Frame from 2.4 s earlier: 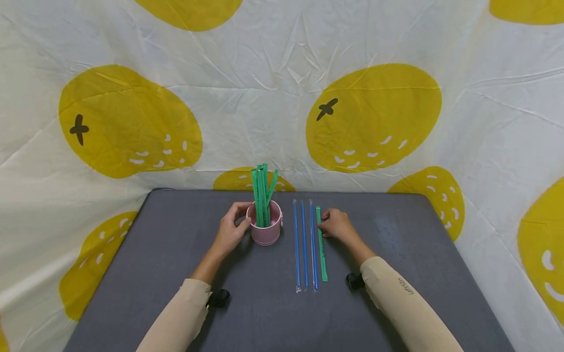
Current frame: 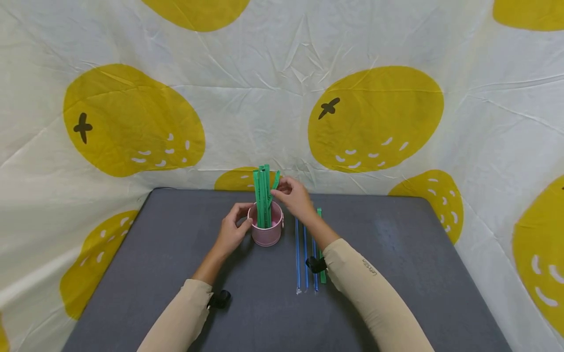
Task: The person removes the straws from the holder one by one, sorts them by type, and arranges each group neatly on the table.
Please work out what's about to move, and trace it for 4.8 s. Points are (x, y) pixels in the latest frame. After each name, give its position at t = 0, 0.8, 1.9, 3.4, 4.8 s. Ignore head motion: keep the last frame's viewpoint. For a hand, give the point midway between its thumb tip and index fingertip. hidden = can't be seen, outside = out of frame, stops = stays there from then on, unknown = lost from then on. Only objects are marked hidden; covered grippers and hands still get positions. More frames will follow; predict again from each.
green wrapped straw: (271, 198) (273, 195) (289, 172) (338, 208) (335, 244)
right hand: (279, 189) (280, 183) (303, 154) (351, 184) (337, 221)

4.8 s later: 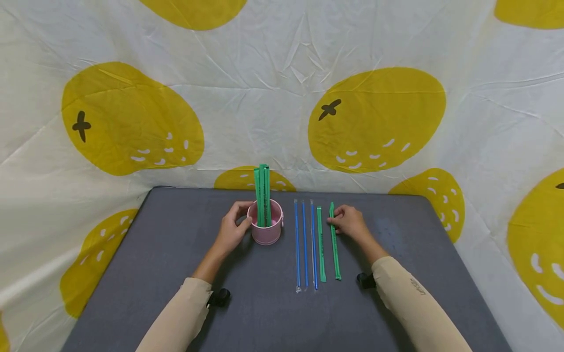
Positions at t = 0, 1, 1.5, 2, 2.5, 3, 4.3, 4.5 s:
right hand: (337, 218) (334, 220) (335, 220) (336, 218) (322, 200) (286, 188) (274, 189) (275, 189)

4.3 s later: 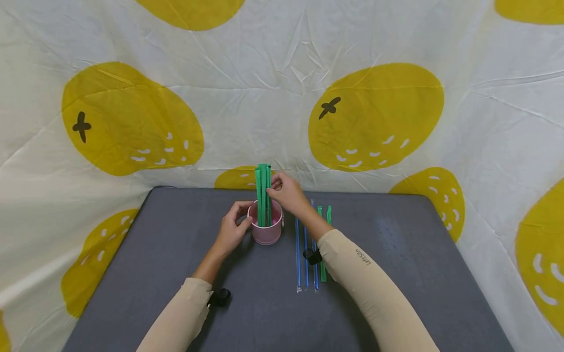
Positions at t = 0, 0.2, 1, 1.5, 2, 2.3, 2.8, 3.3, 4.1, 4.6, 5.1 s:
green wrapped straw: (268, 196) (268, 196) (277, 184) (299, 167) (327, 165) (337, 183) (346, 210) (346, 231) (343, 241) stops
right hand: (274, 187) (275, 187) (285, 171) (307, 153) (337, 152) (349, 167) (356, 190) (353, 210) (346, 223) stops

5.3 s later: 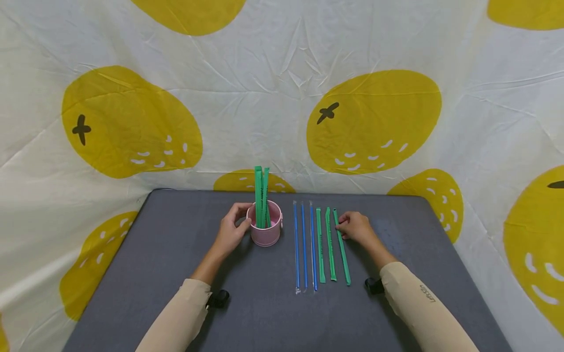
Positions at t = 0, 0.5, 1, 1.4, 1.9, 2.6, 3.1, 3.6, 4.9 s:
green wrapped straw: (265, 198) (265, 198) (265, 198) (265, 198) (265, 198) (265, 198) (265, 198) (270, 193) (338, 185)
right hand: (344, 226) (345, 226) (339, 211) (312, 199) (285, 188) (272, 186) (270, 186) (275, 176) (351, 164)

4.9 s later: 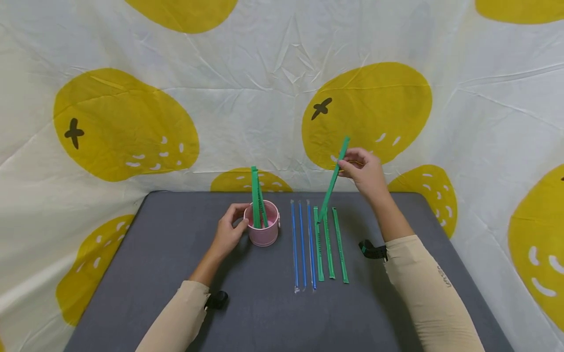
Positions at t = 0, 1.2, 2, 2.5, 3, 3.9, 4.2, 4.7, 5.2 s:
green wrapped straw: (334, 179) (355, 240) (354, 242) (351, 242) (349, 242) (342, 216) stops
right hand: (346, 159) (361, 213) (357, 220) (352, 220) (352, 221) (317, 201) (300, 196) (276, 189) (264, 190)

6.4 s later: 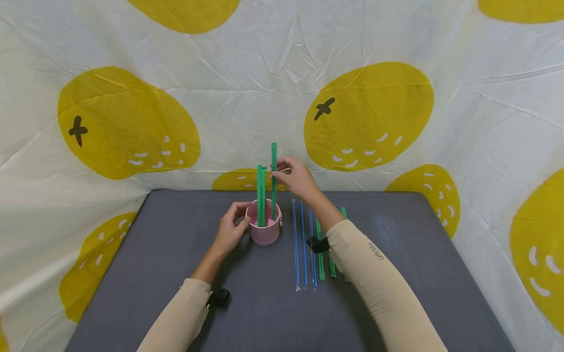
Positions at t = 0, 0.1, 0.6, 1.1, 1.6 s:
green wrapped straw: (274, 181) (276, 178) (293, 158) (328, 155) (357, 187)
right hand: (277, 170) (279, 167) (300, 144) (336, 143) (364, 173)

